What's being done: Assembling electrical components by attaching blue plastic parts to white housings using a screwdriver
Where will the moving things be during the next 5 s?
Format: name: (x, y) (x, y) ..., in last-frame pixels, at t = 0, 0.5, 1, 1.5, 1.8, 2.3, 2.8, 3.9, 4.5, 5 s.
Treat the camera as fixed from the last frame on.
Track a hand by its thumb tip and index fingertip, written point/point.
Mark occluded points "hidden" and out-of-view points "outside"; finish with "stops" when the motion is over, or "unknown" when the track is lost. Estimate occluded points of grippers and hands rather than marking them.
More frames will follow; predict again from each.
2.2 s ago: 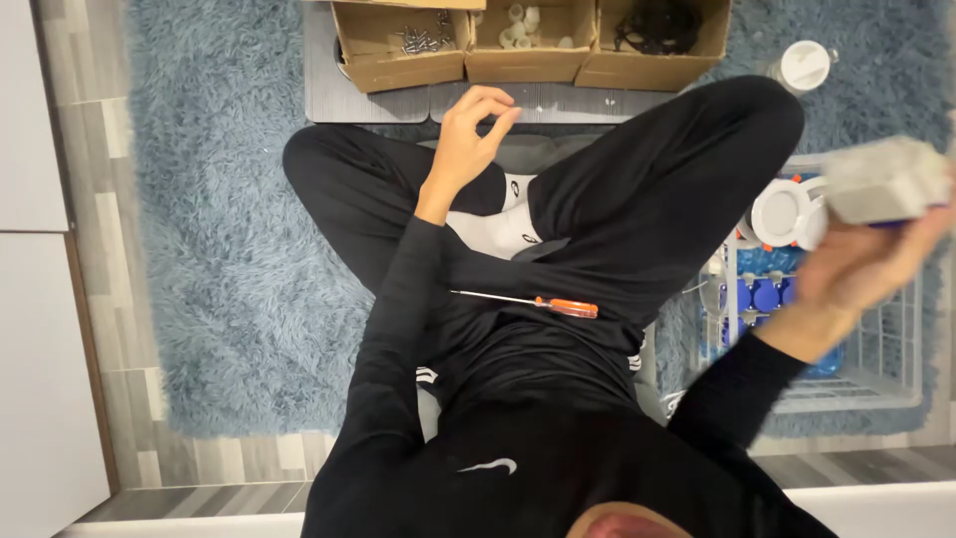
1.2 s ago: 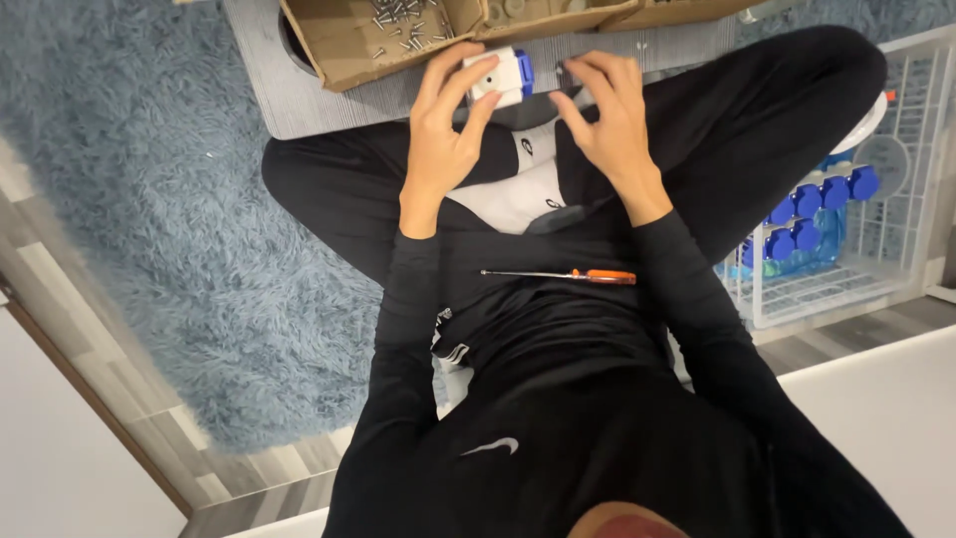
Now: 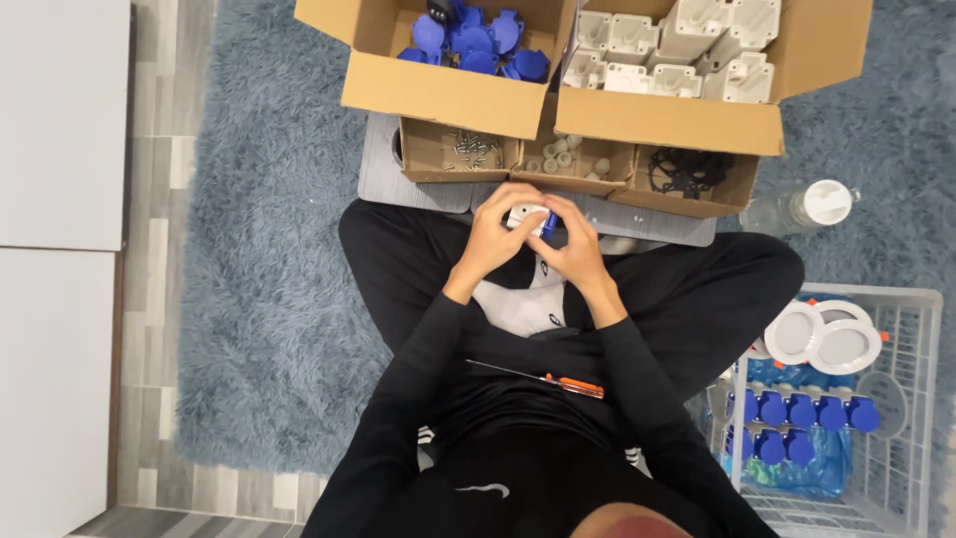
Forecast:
orange-handled screwdriver: (548, 380) (548, 380) (548, 380) (548, 380) (554, 380) (556, 354) (624, 271) (645, 259) stops
left hand: (544, 212)/(546, 200) (548, 210)/(517, 209) (539, 212)/(530, 200) (581, 221)/(588, 209) (556, 368)/(555, 369) (563, 361)/(564, 352) (538, 235)/(545, 224) (553, 231)/(558, 199) (549, 231)/(556, 199) (544, 231)/(554, 197)
right hand: (524, 233)/(542, 200) (525, 234)/(541, 200) (526, 233)/(542, 200) (526, 238)/(545, 209) (520, 228)/(545, 190) (592, 301)/(591, 284) (655, 277)/(655, 263) (686, 258)/(674, 255) (686, 252)/(665, 249) (683, 253)/(664, 252)

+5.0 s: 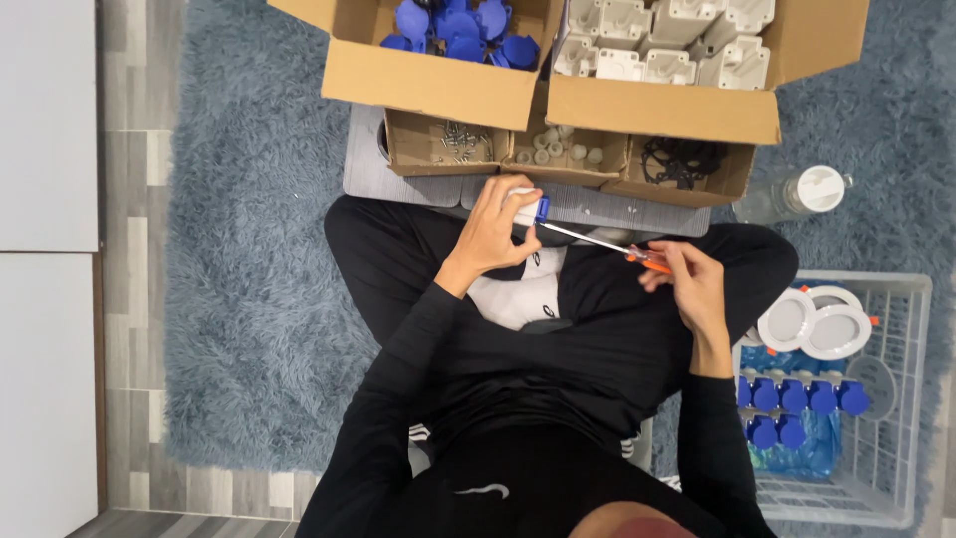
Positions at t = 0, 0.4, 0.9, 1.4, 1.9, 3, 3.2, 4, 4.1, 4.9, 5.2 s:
orange-handled screwdriver: (630, 251) (631, 250) (641, 250) (651, 250) (647, 248) stops
left hand: (531, 227)/(540, 193) (531, 228)/(539, 195) (537, 226)/(540, 193) (546, 216)/(555, 206) (475, 149)/(468, 153) (530, 230)/(542, 215) (547, 238)/(546, 215) (543, 225)/(541, 220) stops
right hand: (672, 247)/(653, 245) (666, 246)/(656, 243) (665, 254)/(665, 246) (676, 257)/(676, 245) stops

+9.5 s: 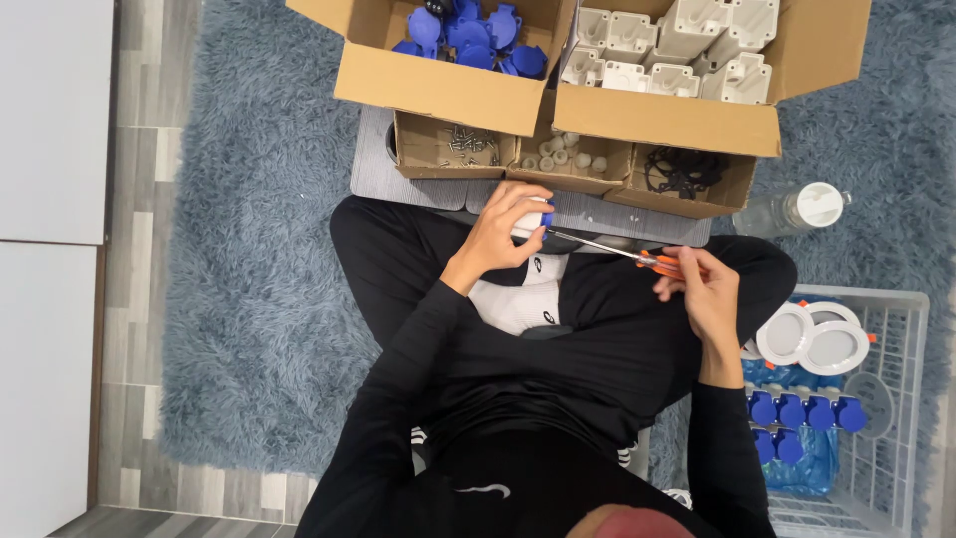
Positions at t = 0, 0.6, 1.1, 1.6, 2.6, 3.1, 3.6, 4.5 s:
orange-handled screwdriver: (642, 259) (645, 259) (645, 257) (651, 259) (661, 248) (659, 248) (653, 255) (645, 257)
left hand: (546, 228)/(550, 212) (541, 234)/(551, 211) (542, 234)/(551, 211) (548, 230)/(554, 212) (522, 209)/(517, 199) (552, 228)/(556, 193) (554, 234)/(553, 222) (550, 231)/(556, 223)
right hand: (683, 250)/(668, 246) (682, 254)/(677, 245) (677, 259)/(672, 252) (670, 275)/(677, 262) (698, 262)/(696, 250) (701, 258)/(697, 245) (698, 263)/(692, 251) (678, 265)/(675, 252)

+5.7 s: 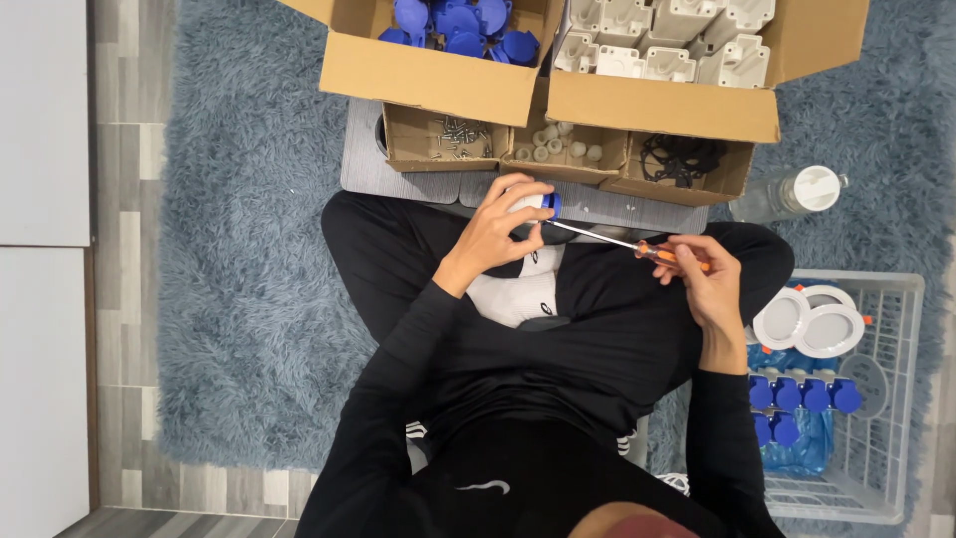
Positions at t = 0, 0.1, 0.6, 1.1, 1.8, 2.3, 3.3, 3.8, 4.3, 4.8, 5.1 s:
orange-handled screwdriver: (641, 248) (641, 248) (644, 245) (646, 248) (661, 246) (656, 240) (646, 243) (642, 242) stops
left hand: (538, 224)/(550, 215) (539, 224)/(550, 215) (540, 224)/(552, 214) (543, 223)/(550, 214) (528, 191)/(533, 184) (531, 219)/(535, 188) (534, 219)/(543, 211) (544, 221)/(549, 210) (544, 220)/(551, 211) (537, 222)/(549, 212) (535, 222)/(549, 214)
right hand: (681, 246)/(673, 236) (678, 251)/(677, 237) (669, 253)/(676, 232) (679, 250)/(677, 242) (697, 252)/(692, 242) (690, 259)/(692, 240) (695, 246)/(686, 238) (692, 245)/(685, 237) (672, 246)/(667, 238) stops

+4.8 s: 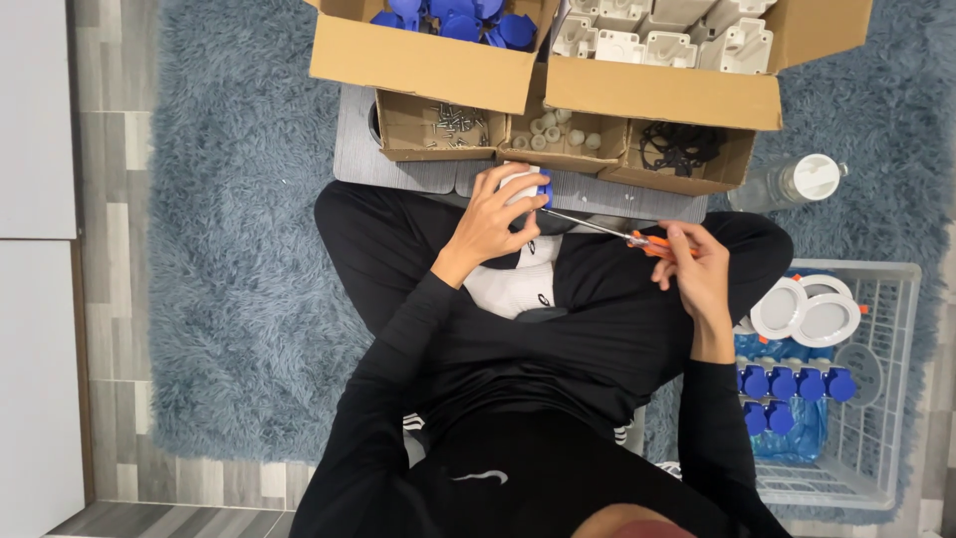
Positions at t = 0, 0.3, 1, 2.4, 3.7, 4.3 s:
blue plastic socket cover: (544, 190) (544, 191) (542, 186) (541, 186) (531, 210) (554, 260)
orange-handled screwdriver: (633, 238) (635, 234) (645, 239) (557, 311) (584, 307) (584, 307)
left hand: (534, 212)/(546, 202) (532, 212)/(546, 203) (542, 208)/(543, 200) (527, 227)/(554, 196) (540, 233)/(550, 207) (571, 284)/(556, 261)
right hand: (675, 228)/(664, 221) (663, 242)/(668, 225) (677, 241)/(671, 232) (580, 318)/(568, 304) (588, 265)/(584, 246) (600, 236)/(589, 238)

